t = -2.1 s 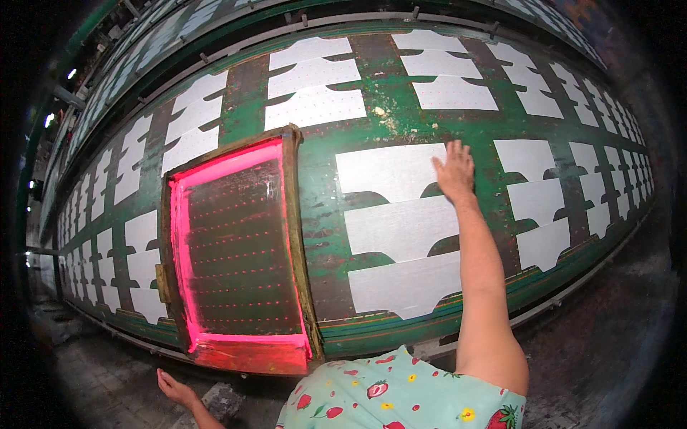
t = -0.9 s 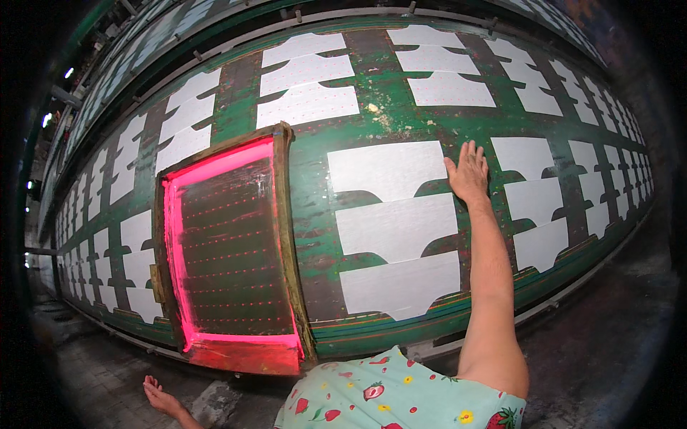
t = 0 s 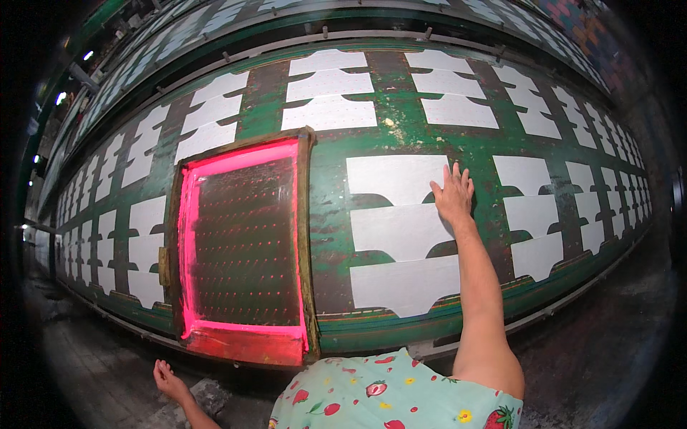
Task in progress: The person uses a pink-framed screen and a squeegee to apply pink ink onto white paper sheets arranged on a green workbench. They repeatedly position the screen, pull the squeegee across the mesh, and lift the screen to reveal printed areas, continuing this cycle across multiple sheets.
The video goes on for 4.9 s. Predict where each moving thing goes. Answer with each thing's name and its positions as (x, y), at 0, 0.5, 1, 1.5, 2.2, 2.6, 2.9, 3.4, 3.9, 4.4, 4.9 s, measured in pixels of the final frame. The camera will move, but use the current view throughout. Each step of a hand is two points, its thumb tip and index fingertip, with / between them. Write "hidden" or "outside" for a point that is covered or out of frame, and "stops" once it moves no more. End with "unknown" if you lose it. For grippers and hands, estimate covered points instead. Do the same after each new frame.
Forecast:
wooden printing screen with pink ink: (244, 245) (244, 245) (250, 247) (252, 251) (323, 221) (389, 231) (396, 235) (393, 227) (405, 238) (396, 253) (396, 253)
red ink-stained squeegee: (245, 346) (245, 346) (245, 346) (245, 346) (245, 346) (245, 346) (245, 346) (245, 346) (416, 330) (418, 336) (413, 326)
left hand: (158, 363)/(157, 359) (153, 304)/(153, 304) (172, 246)/(175, 250) (172, 234)/(183, 242) (193, 206)/(212, 212) (260, 223)/(277, 230) (274, 224)/(291, 231) (277, 220)/(287, 227) (294, 227)/(283, 224) unknown
right hand: (432, 184)/(448, 167) (372, 272)/(376, 257) (327, 314)/(334, 307) (326, 308)/(327, 305) (414, 287)/(410, 282) (477, 286)/(473, 280) (488, 285)/(485, 278) (452, 330)/(456, 311) (438, 343)/(427, 332) (439, 330)/(419, 321) (431, 321)/(414, 310)

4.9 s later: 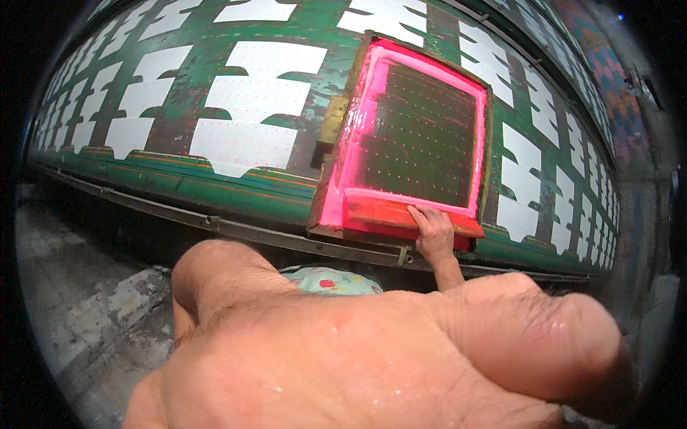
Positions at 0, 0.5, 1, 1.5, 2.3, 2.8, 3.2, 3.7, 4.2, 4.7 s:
wooden printing screen with pink ink: (418, 143) (418, 143) (412, 139) (412, 141) (417, 147) (414, 149) (411, 147) (409, 150) (453, 150) (497, 178)
red ink-stained squeegee: (414, 217) (426, 133) (434, 82) (435, 86) (415, 221) (411, 236) stops
right hand: (424, 226)/(413, 207) (431, 140)/(422, 127) (437, 86)/(427, 75) (438, 89)/(427, 79) (415, 227)/(408, 215) (401, 260)/(407, 234) (465, 234)/(463, 229) (467, 234)/(463, 231) (495, 235)/(493, 229) (524, 246)/(524, 243)

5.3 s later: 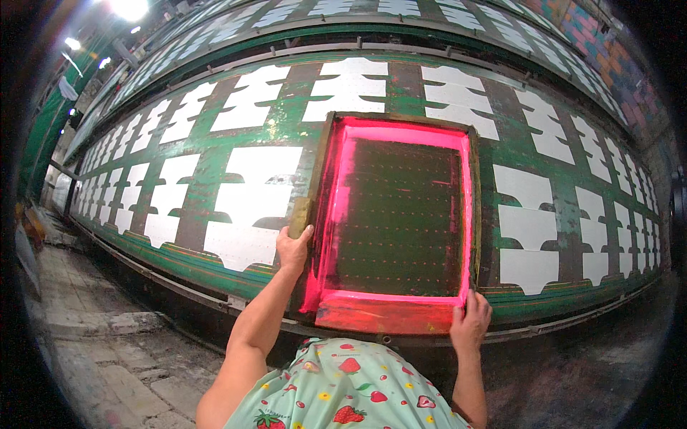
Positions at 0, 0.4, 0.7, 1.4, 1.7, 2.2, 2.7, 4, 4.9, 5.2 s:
wooden printing screen with pink ink: (397, 219) (396, 219) (389, 219) (392, 219) (393, 217) (393, 216) (394, 225) (400, 231) (402, 221) (438, 221)
red ink-stained squeegee: (386, 316) (371, 317) (368, 311) (386, 235) (402, 166) (408, 136) (405, 195) (396, 320) stops
left hand: (311, 227)/(301, 227) (319, 226)/(306, 227) (318, 223)/(305, 218) (300, 226)/(302, 219) (294, 229)/(298, 224) (289, 232)/(294, 230) (292, 224)/(298, 225) (306, 224)/(294, 224) (303, 225)/(298, 224) (334, 219)/(325, 215)
right hand: (455, 309)/(472, 291) (411, 325)/(402, 311) (405, 311)/(394, 298) (408, 246)/(395, 232) (408, 174)/(399, 167) (412, 138)/(400, 132) (408, 198)/(396, 193) (463, 306)/(472, 293) (478, 300)/(475, 296) (505, 289)/(504, 284)

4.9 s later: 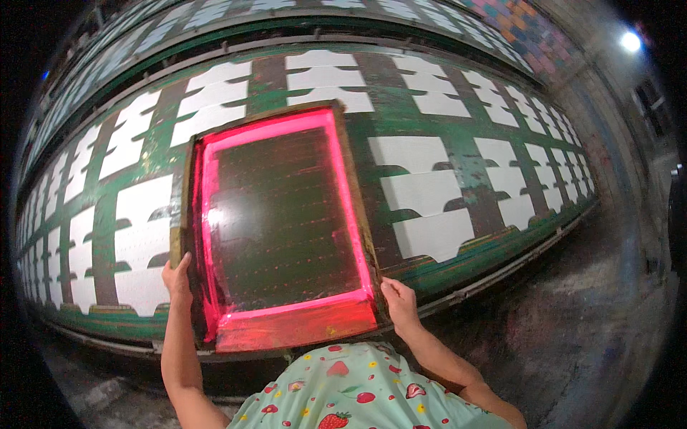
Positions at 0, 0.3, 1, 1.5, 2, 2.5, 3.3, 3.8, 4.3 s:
wooden printing screen with pink ink: (277, 223) (312, 214) (419, 199) (416, 197) (422, 197) (424, 201) (417, 196) (416, 197) (423, 201)
red ink-stained squeegee: (296, 327) (296, 327) (296, 327) (296, 327) (451, 268) (456, 271) (412, 140) (408, 126) (435, 193)
left hand: (189, 253)/(185, 253) (210, 240)/(202, 238) (344, 225)/(329, 225) (351, 222)/(333, 224) (357, 216)/(335, 223) (352, 216)/(340, 213) (344, 230)/(335, 225) (344, 231)/(336, 228) (345, 223)/(334, 220)
right hand: (383, 283)/(381, 278) (412, 263)/(411, 257) (481, 245)/(480, 240) (475, 276)/(476, 260) (460, 271)/(449, 264) (461, 270)/(449, 261) (416, 142)/(404, 136) (413, 128)/(402, 123) (439, 195)/(428, 191)

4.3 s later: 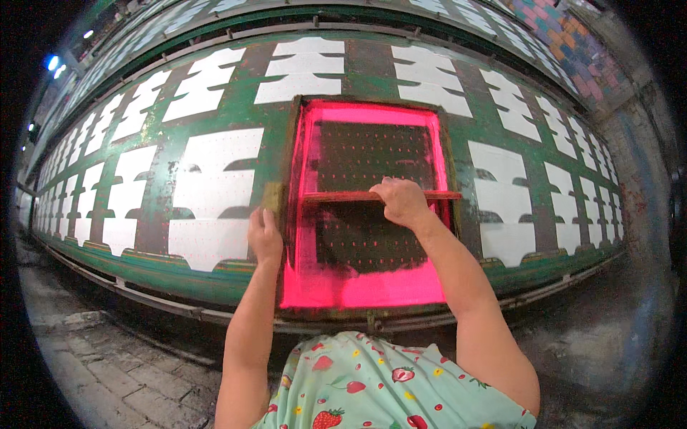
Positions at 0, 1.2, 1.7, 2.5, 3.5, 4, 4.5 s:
wooden printing screen with pink ink: (369, 204) (380, 209) (372, 207) (435, 196) (510, 210) (501, 206) (506, 213)
red ink-stained squeegee: (382, 196) (379, 302) (379, 302) (379, 302) (379, 302) (510, 275) (515, 281)
left hand: (267, 210)/(263, 206) (270, 209)/(261, 207) (274, 214)/(266, 214) (329, 200)/(320, 196) (445, 216)/(429, 215) (450, 213)/(431, 213) (451, 210)/(437, 201)
right hand: (388, 199)/(376, 192) (451, 280)/(455, 266) (446, 277)/(448, 268) (496, 259)/(496, 251) (542, 271)/(547, 259) (522, 282)/(517, 274) (522, 285)/(515, 274)

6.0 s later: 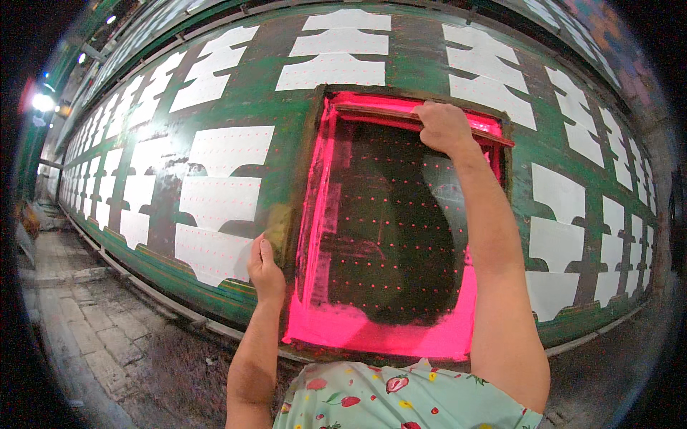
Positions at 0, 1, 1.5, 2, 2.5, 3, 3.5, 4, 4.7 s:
wooden printing screen with pink ink: (395, 225) (401, 242) (401, 229) (405, 235) (414, 238) (496, 240) (552, 251) (541, 242) (556, 258)
red ink-stained squeegee: (425, 122) (392, 340) (387, 349) (391, 352) (391, 352) (391, 352) (391, 352) (391, 352) (550, 329)
left hand: (263, 241)/(268, 233) (290, 222)/(277, 209) (288, 227)/(272, 216) (282, 228)/(272, 223) (281, 232)/(275, 225) (361, 238)/(347, 225) (475, 258)/(466, 251) (489, 257)/(476, 249) (502, 253)/(481, 242)
right hand: (426, 126)/(420, 117) (392, 348)/(386, 334) (419, 368)/(425, 356) (475, 326)/(478, 311) (487, 329)/(487, 316) (539, 315)/(542, 301) (569, 309)/(573, 298) (570, 327)/(580, 314) (553, 335)/(548, 326)

